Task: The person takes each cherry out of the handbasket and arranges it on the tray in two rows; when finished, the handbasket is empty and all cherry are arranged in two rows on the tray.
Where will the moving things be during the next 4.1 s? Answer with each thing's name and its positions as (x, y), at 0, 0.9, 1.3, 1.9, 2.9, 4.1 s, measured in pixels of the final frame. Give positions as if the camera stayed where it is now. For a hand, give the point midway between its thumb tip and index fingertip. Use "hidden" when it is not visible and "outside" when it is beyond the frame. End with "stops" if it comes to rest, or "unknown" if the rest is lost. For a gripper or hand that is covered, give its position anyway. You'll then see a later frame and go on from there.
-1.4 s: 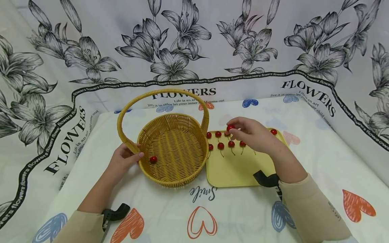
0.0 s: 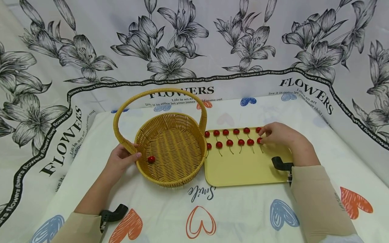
red cherry: (151, 159) (151, 159) (151, 159) (149, 159) (170, 153) (264, 129)
right hand: (256, 140) (208, 140) (170, 158) (145, 160) (162, 160) (258, 130)

